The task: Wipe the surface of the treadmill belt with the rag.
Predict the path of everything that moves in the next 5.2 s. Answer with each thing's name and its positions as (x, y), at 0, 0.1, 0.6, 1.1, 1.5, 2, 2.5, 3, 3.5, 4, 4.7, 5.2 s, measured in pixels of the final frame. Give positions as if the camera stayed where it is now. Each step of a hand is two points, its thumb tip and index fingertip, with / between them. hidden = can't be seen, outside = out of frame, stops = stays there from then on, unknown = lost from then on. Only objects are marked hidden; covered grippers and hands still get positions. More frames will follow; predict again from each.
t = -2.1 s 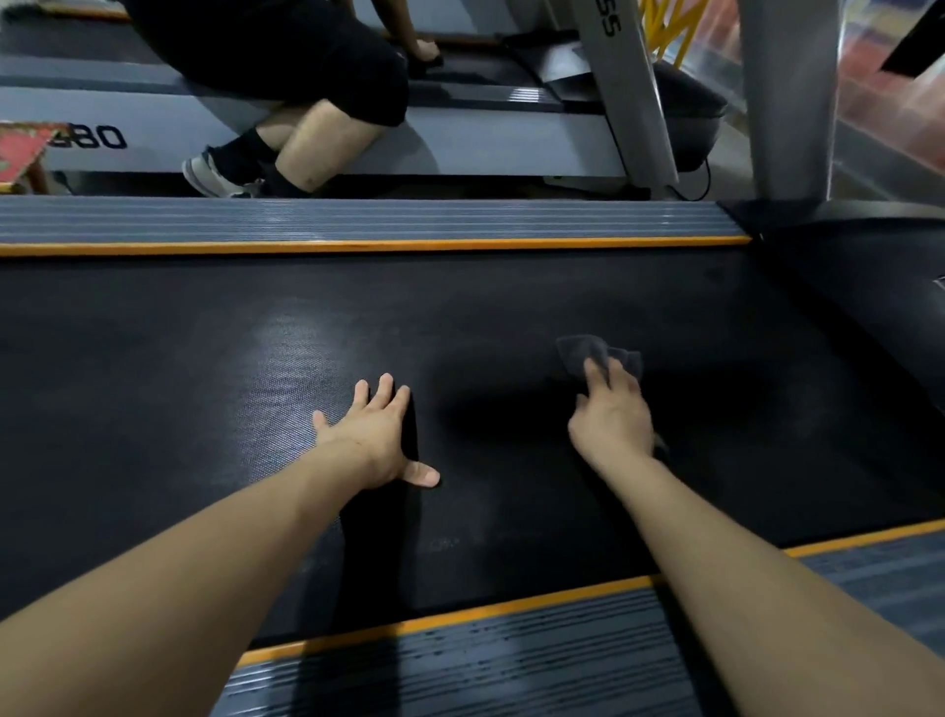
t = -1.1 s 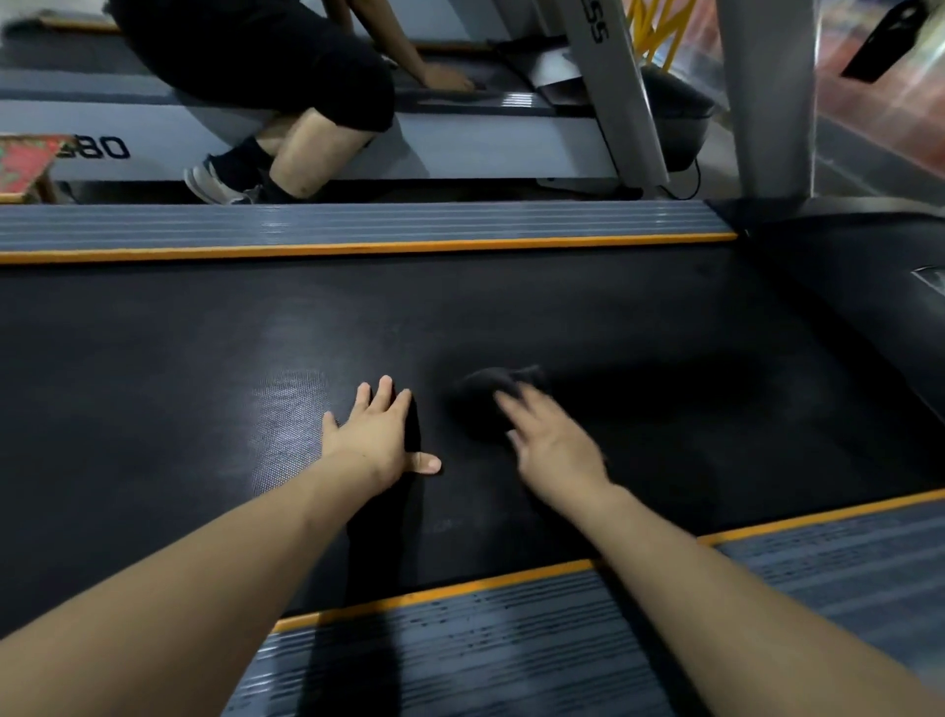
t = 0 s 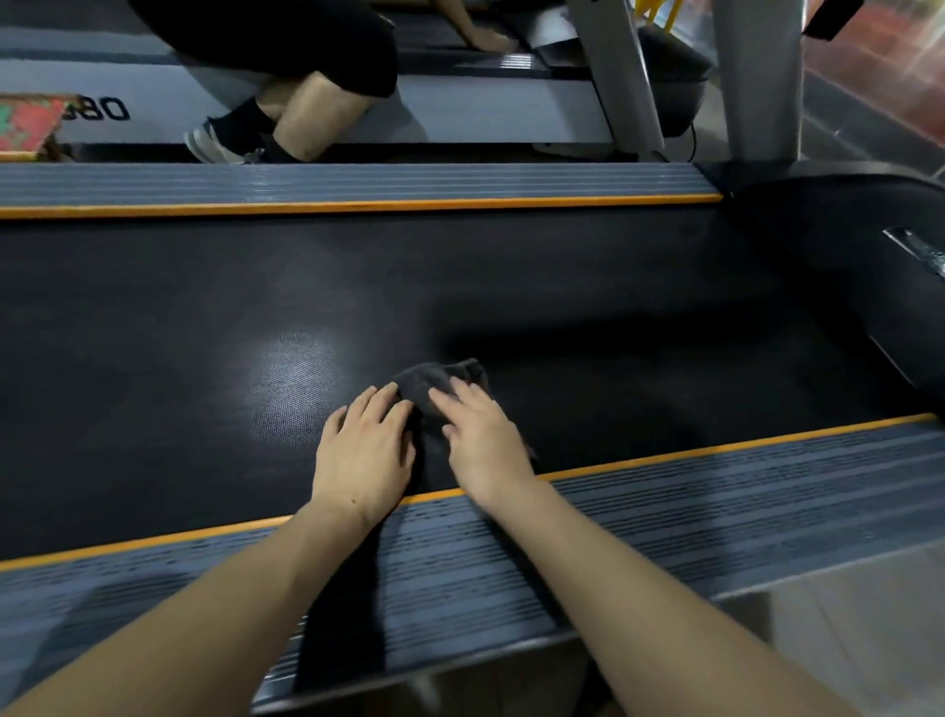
dark gray rag: (443, 389) (470, 388) (440, 405) (456, 398) (592, 371) (415, 420) (413, 422) (389, 384) (370, 303) (402, 231) (370, 226) (261, 237)
left hand: (405, 437)/(408, 414) (397, 444)/(401, 419) (385, 442)/(385, 422) (390, 443)/(390, 428) (392, 438)/(392, 424) (333, 463)/(335, 437) (339, 455)/(337, 442) (313, 425)/(314, 406) (285, 337)/(292, 323) (272, 265)/(280, 256) (250, 266)/(259, 260) (218, 272)/(224, 263)
right hand: (449, 428)/(431, 389) (488, 420)/(470, 383) (457, 445)/(429, 402) (473, 435)/(454, 399) (597, 402)/(589, 371) (441, 451)/(411, 421) (438, 449)/(405, 422) (411, 405)/(389, 378) (379, 319)/(370, 297) (409, 241)/(406, 227) (373, 237)/(369, 226) (264, 251)/(258, 243)

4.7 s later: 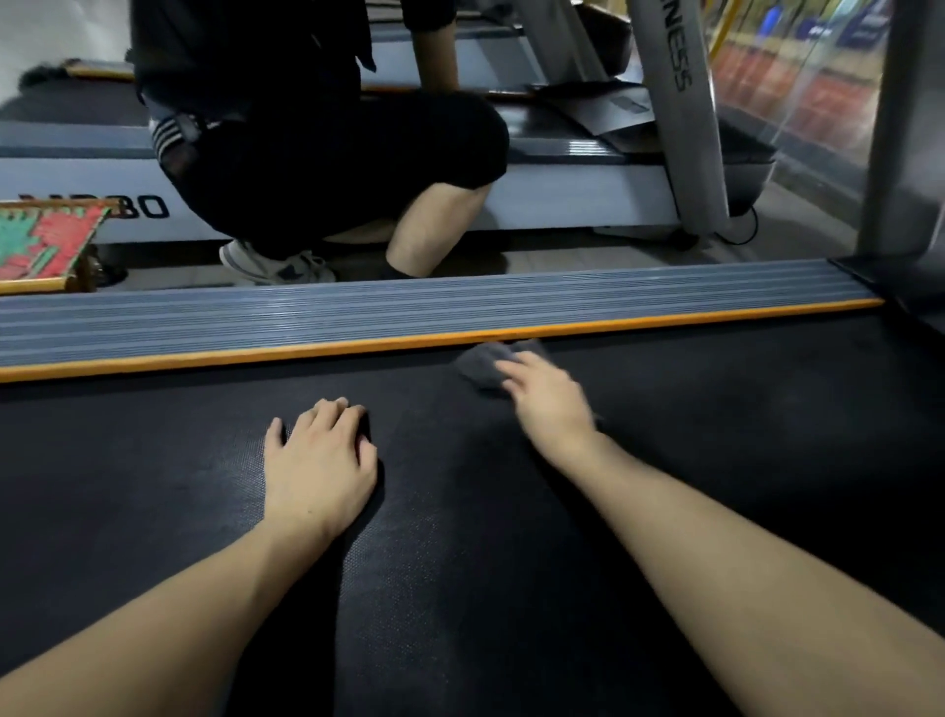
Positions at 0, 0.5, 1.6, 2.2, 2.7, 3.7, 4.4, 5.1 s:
dark gray rag: (502, 365) (367, 392) (371, 402) (365, 428) (362, 435) (487, 424) (368, 455) (440, 467)
left hand: (359, 440)/(361, 420) (316, 453)/(316, 429) (316, 457)/(308, 432) (320, 459)/(309, 430) (318, 460)/(312, 427) (326, 452)/(315, 430) (317, 475)/(313, 426) (332, 634)/(300, 506)
right hand: (508, 381)/(498, 365) (372, 412)/(361, 398) (368, 429)/(359, 412) (373, 457)/(357, 431) (348, 475)/(336, 446) (480, 458)/(476, 428) (359, 483)/(347, 453) (452, 496)/(438, 464)

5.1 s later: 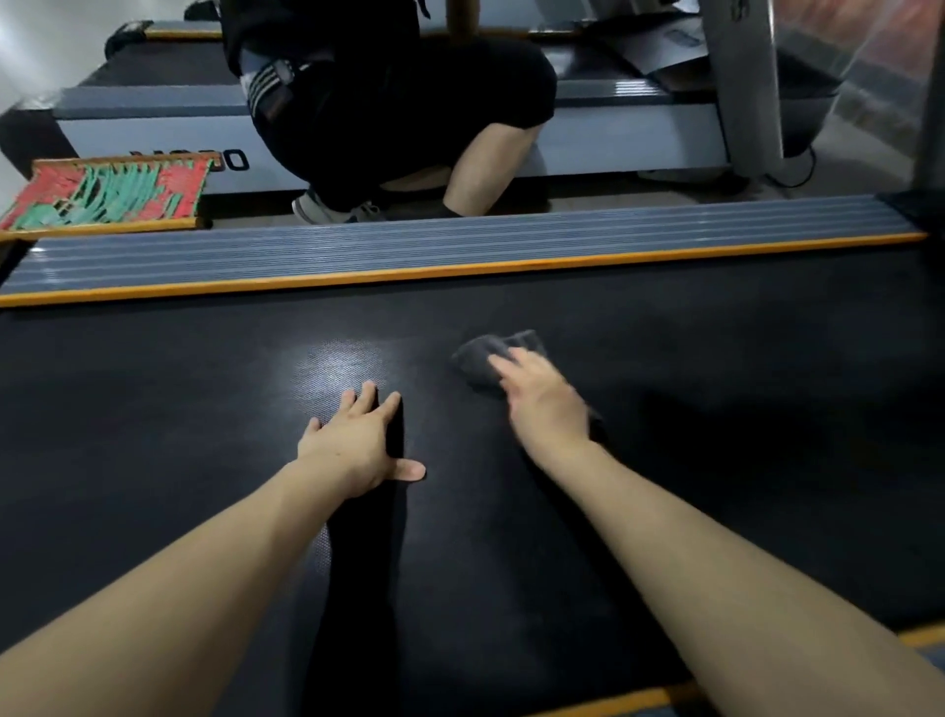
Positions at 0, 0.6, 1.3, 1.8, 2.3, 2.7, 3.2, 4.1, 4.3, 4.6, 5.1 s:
dark gray rag: (502, 361) (536, 366) (591, 379) (569, 393) (541, 415) (438, 459) (489, 449) (598, 482) (576, 496) (521, 529) (474, 585)
left hand: (427, 469)/(395, 387) (422, 465)/(389, 415) (411, 505)/(388, 422) (412, 508)/(384, 440) (413, 552)/(386, 459) (412, 554)/(376, 457) (414, 555)/(375, 475) (376, 648)/(353, 569) (375, 656)/(352, 585) (392, 655)/(371, 593) (384, 653)/(371, 596)
right hand: (512, 383)/(500, 360) (545, 389)/(536, 366) (596, 404)/(590, 376) (575, 422)/(565, 390) (560, 452)/(541, 417) (452, 502)/(428, 461) (489, 494)/(480, 443) (605, 523)/(596, 474) (555, 538)/(551, 488) (548, 567)/(522, 516) (510, 631)/(471, 582)

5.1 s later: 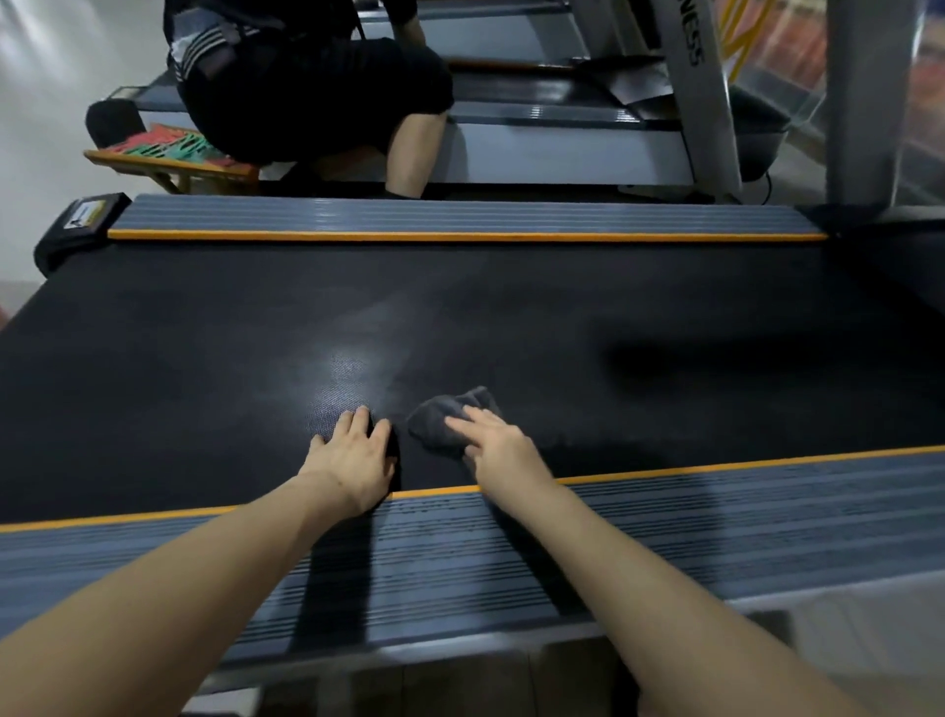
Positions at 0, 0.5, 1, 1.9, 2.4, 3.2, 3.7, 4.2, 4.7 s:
dark gray rag: (453, 418) (481, 412) (427, 454) (417, 411) (424, 329) (418, 261) (415, 260) (350, 257) (282, 259)
left hand: (391, 456)/(383, 429) (385, 458)/(381, 432) (371, 459)/(380, 429) (371, 444)/(373, 412) (369, 361)/(369, 343) (349, 293)/(349, 279) (313, 290)/(314, 278) (274, 299)/(270, 278) (274, 300)/(272, 280)
right hand: (475, 448)/(452, 418) (464, 438)/(468, 411) (436, 480)/(420, 450) (426, 429)/(417, 400) (426, 335)/(424, 316) (419, 265)/(422, 253) (416, 262)/(416, 262) (355, 264)/(351, 256) (280, 267)/(275, 262)

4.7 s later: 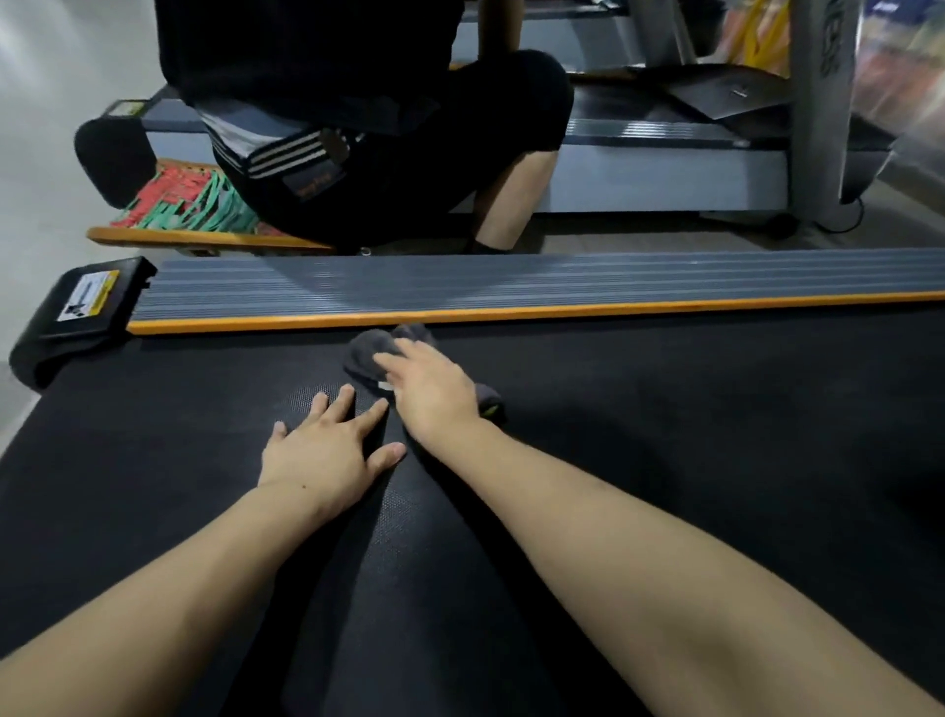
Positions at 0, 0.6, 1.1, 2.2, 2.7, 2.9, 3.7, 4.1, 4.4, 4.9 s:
dark gray rag: (393, 359) (442, 350) (530, 356) (596, 378) (620, 390) (497, 402) (401, 446) (602, 418) (478, 456) (507, 479)
left hand: (404, 440)/(384, 395) (402, 447)/(382, 395) (403, 444)/(383, 396) (408, 493)/(369, 429) (424, 543)/(383, 453) (430, 548)/(382, 449) (422, 585)/(369, 463) (424, 584)/(373, 461) (416, 582)/(373, 482) (388, 632)/(358, 503)
right hand: (393, 374)/(380, 362) (434, 364)/(429, 357) (521, 374)/(515, 350) (583, 399)/(579, 374) (618, 415)/(610, 388) (481, 441)/(473, 409) (418, 489)/(393, 450) (582, 454)/(575, 421) (501, 490)/(474, 452) (529, 502)/(504, 474)

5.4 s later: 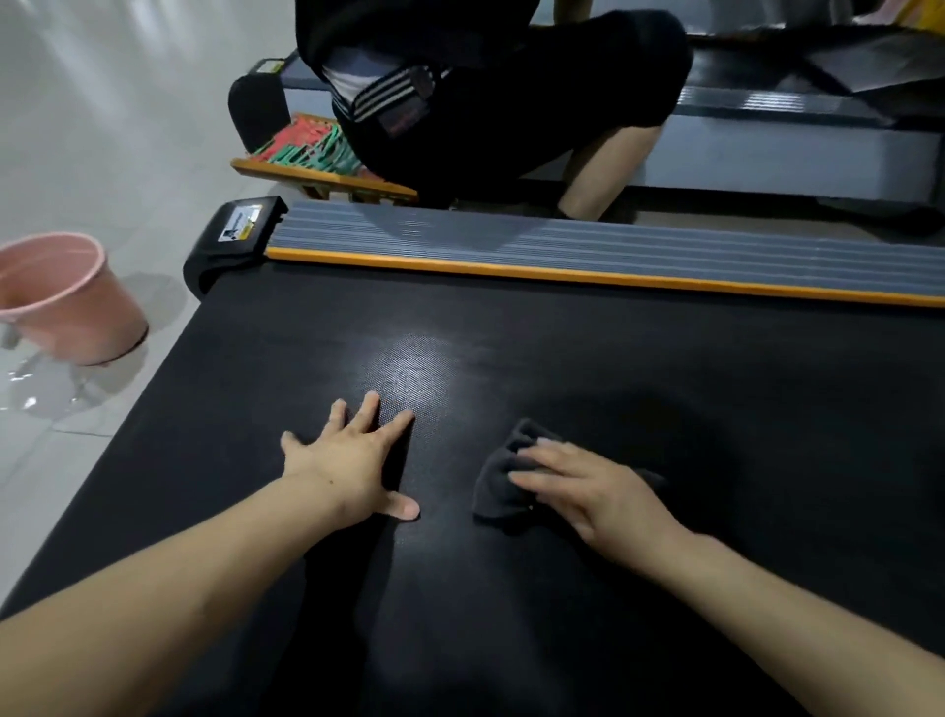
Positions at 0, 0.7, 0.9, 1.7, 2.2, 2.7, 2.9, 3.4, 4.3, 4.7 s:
dark gray rag: (524, 473) (475, 363) (469, 319) (438, 475) (453, 523) (500, 468) (522, 556) (591, 581) (639, 436) (632, 672)
left hand: (424, 509)/(410, 402) (379, 516)/(377, 397) (378, 517)/(377, 398) (377, 518)/(376, 399) (378, 494)/(367, 430) (410, 482)/(411, 447) (443, 489)/(449, 458) (505, 499)/(513, 464) (475, 566)/(478, 519) (458, 604)/(464, 545)
right hand: (541, 494)/(515, 474) (484, 371)/(467, 354) (469, 336)/(458, 318) (454, 502)/(430, 480) (474, 544)/(449, 523) (517, 491)/(495, 469) (549, 565)/(517, 549) (621, 611)/(588, 587) (651, 451)/(630, 426) (666, 703)/(629, 678)

